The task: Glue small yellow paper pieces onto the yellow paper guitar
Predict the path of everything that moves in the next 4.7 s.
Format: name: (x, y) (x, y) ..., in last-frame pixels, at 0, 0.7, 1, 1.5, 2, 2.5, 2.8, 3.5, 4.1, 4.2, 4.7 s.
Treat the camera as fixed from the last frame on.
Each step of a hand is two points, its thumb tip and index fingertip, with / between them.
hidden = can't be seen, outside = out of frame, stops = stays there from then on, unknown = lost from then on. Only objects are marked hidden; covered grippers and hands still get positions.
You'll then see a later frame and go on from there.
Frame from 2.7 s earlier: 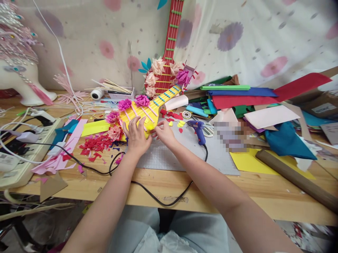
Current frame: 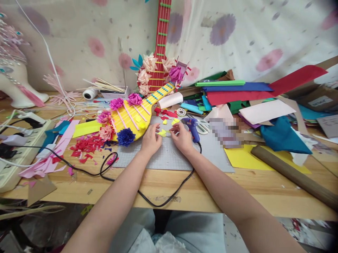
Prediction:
blue hot glue gun: (192, 125) (192, 125) (192, 125) (192, 125) (192, 125) (191, 124) (189, 124) (183, 130) stops
left hand: (158, 136)/(161, 124) (164, 132)/(159, 129) (164, 132)/(159, 128) (166, 133)/(160, 129) (164, 133)/(158, 129) (163, 134)/(158, 130) (163, 133)/(157, 130) (162, 133)/(157, 130) (164, 133)/(158, 130) stops
right hand: (172, 132)/(172, 127) (168, 135)/(169, 130) (167, 135)/(169, 130) (167, 134)/(170, 130) (178, 141)/(182, 140) (186, 128)/(189, 130) (182, 130)/(183, 130) (179, 136)/(185, 140) stops

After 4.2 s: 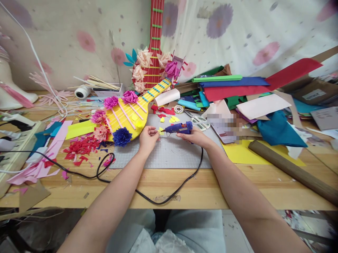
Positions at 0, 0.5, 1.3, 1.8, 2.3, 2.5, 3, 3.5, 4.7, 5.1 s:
blue hot glue gun: (180, 129) (180, 128) (189, 120) stops
small yellow paper piece: (161, 130) (160, 129) (162, 130) (160, 130) (161, 130) (161, 131) (171, 131) (147, 123) (145, 122) (139, 124)
left hand: (161, 132)/(155, 129) (162, 133)/(157, 130) (161, 134)/(157, 127) (162, 138)/(161, 120) (163, 136)/(157, 120) (161, 137)/(158, 120) (139, 123)/(135, 113) (109, 121)/(100, 111) stops
right hand: (176, 135)/(183, 138) (176, 134)/(182, 137) (184, 126)/(190, 124) (171, 135)/(171, 131) (167, 135)/(170, 131) (167, 137)/(169, 131) (170, 131)/(174, 125) (149, 122)/(153, 118) (149, 126)/(149, 119) (146, 127)/(142, 118)

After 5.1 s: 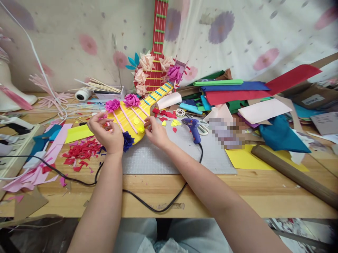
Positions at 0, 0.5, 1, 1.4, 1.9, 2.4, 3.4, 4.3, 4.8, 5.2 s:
blue hot glue gun: (193, 126) (193, 126) (193, 126) (193, 126) (193, 126) (193, 126) (197, 121) (182, 132) (183, 131) (197, 122)
left hand: (112, 125)/(104, 116) (116, 126)/(110, 115) (149, 134)/(152, 124) (157, 140)/(162, 126) (157, 139)/(160, 127) (164, 135)/(161, 133) (161, 134)/(160, 134) (161, 135)/(161, 135) (162, 135)/(162, 136) (164, 134)/(162, 133)
right hand: (148, 131)/(144, 122) (147, 132)/(146, 122) (169, 134)/(167, 131) (165, 139)/(163, 133) (170, 133)/(168, 129) (165, 139)/(163, 134) (190, 126)/(189, 128) (178, 138)/(182, 140) (179, 138)/(182, 138) (190, 125)/(191, 128)

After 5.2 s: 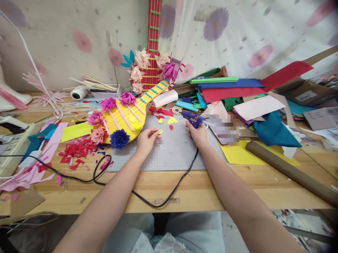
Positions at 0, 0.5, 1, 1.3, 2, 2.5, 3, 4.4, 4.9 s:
small yellow paper piece: (160, 131) (159, 133) hidden hidden hidden (139, 135) (137, 131) (138, 129) (138, 128)
small yellow paper piece: hidden (158, 136) (138, 150) stops
left hand: (160, 132)/(159, 131) (159, 130)/(157, 129) (131, 116)/(127, 115) (141, 119)/(133, 120) (149, 126)/(141, 126) (126, 133)/(125, 114) (134, 136)/(135, 114) (133, 129)/(139, 111) (134, 129)/(139, 111)
right hand: (186, 122)/(187, 126) (184, 128)/(190, 123) (183, 136)/(192, 135) (162, 135)/(167, 136) (148, 126)/(150, 127) (141, 135)/(143, 137) (139, 132)/(143, 133) (140, 129)/(140, 132) (141, 134)/(137, 132)

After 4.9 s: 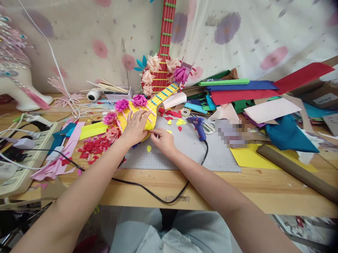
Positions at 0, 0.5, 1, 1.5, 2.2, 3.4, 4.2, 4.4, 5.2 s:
small yellow paper piece: (149, 148) (149, 148) (149, 148) (170, 131) stops
small yellow paper piece: (170, 132) (170, 132) (170, 132) hidden hidden hidden (179, 127) hidden hidden
left hand: (145, 129)/(150, 112) (145, 129)/(151, 111) (143, 120)/(148, 104) (167, 133)/(170, 123) (167, 135)/(167, 130) (166, 134)/(169, 126) (165, 139)/(167, 124) (165, 139)/(167, 124) (167, 132)/(165, 127)
right hand: (152, 134)/(148, 132) (153, 133)/(149, 131) (150, 149)/(147, 144) (169, 136)/(172, 129) (174, 131)/(177, 127) (176, 131)/(174, 129) (180, 125)/(179, 122) (174, 128)/(173, 125) (174, 132)/(173, 127)

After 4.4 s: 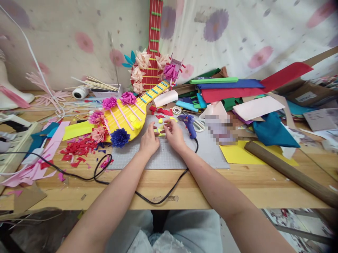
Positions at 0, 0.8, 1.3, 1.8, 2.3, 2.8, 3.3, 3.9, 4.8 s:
blue hot glue gun: (189, 122) (189, 122) (189, 122) (189, 122) (188, 120) (179, 126) stops
left hand: (155, 138)/(157, 122) (158, 131)/(155, 126) (158, 128)/(152, 126) (159, 129)/(153, 126) (160, 130)/(155, 128) (158, 130)/(154, 128) (159, 130)/(154, 128) stops
right hand: (164, 127)/(163, 123) (164, 130)/(163, 125) (169, 132)/(170, 124) (185, 133)/(194, 137) (184, 123)/(187, 124) (175, 131)/(179, 134) stops

